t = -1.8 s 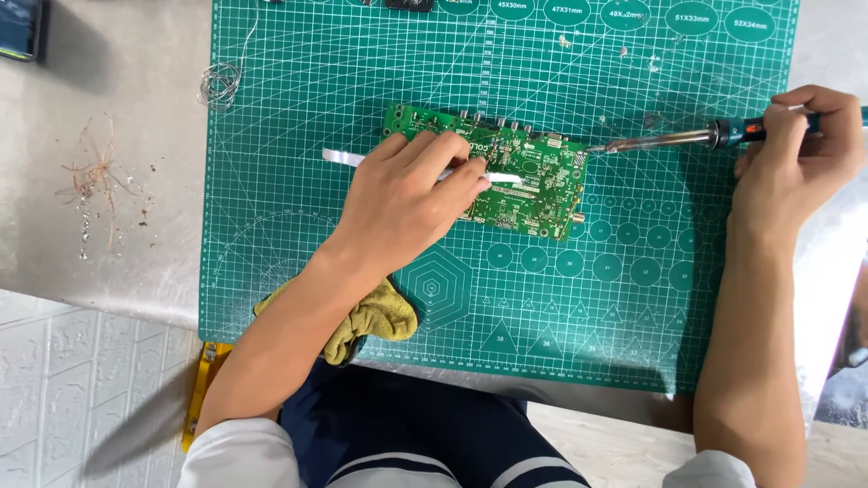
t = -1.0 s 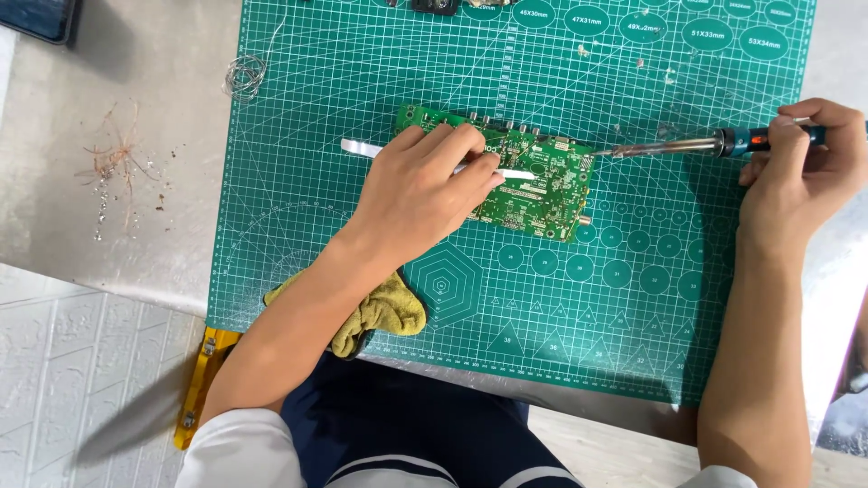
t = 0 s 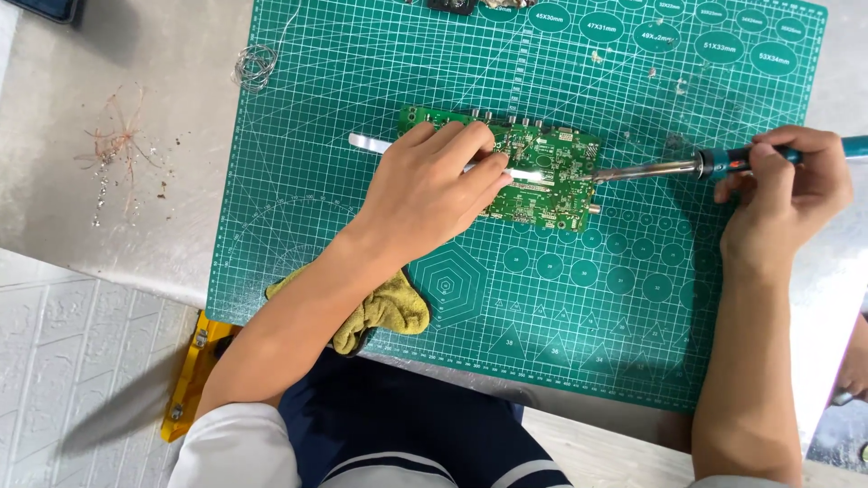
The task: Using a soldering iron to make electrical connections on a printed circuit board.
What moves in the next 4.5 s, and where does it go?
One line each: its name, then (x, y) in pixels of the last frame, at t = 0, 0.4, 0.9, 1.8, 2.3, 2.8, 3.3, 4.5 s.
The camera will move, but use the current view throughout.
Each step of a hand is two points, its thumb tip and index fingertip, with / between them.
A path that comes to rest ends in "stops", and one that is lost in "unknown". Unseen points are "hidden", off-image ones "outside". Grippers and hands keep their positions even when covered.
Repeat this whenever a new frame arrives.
left hand: (503, 166)/(487, 171) (500, 162)/(484, 173) (517, 175)/(489, 164) (520, 170)/(495, 161) (484, 145)/(499, 146) (499, 151)/(491, 146) (505, 157)/(488, 154) (502, 156)/(492, 145)
right hand: (767, 147)/(759, 148) (753, 155)/(750, 147) (752, 155)/(752, 147) (740, 145)/(740, 143) (741, 145)/(742, 143) (742, 146)/(742, 146) (751, 143)/(751, 145) (756, 144)/(756, 145)

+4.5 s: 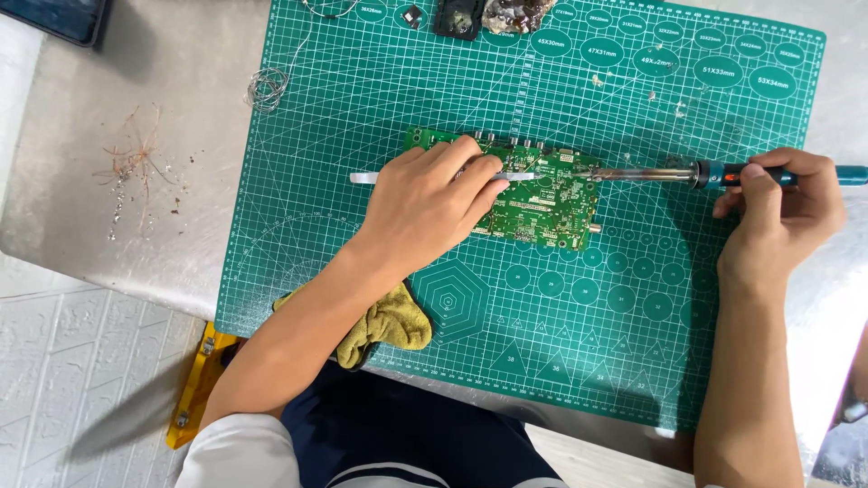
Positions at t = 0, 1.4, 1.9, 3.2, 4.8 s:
teal-handled soldering iron: (713, 174) (707, 179) (721, 186) (726, 186) (717, 186)
right hand: (754, 168)/(755, 168) (742, 168)/(747, 173) (763, 175)/(763, 175) (769, 175)/(772, 178) (757, 175)/(759, 174)

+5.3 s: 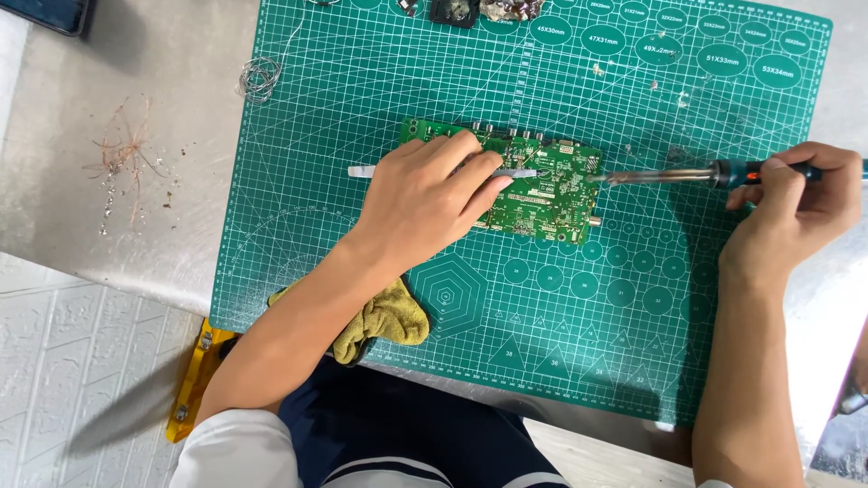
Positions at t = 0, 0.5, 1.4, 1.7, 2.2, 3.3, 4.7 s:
teal-handled soldering iron: (726, 174) (728, 175) (733, 181) (733, 192) (732, 183) (729, 177) (727, 173)
right hand: (778, 164)/(779, 167) (780, 165)/(786, 167) (789, 178)/(790, 178) (788, 192)/(792, 190) (785, 185)/(791, 178) (782, 168)/(781, 168) (783, 164)/(783, 162)

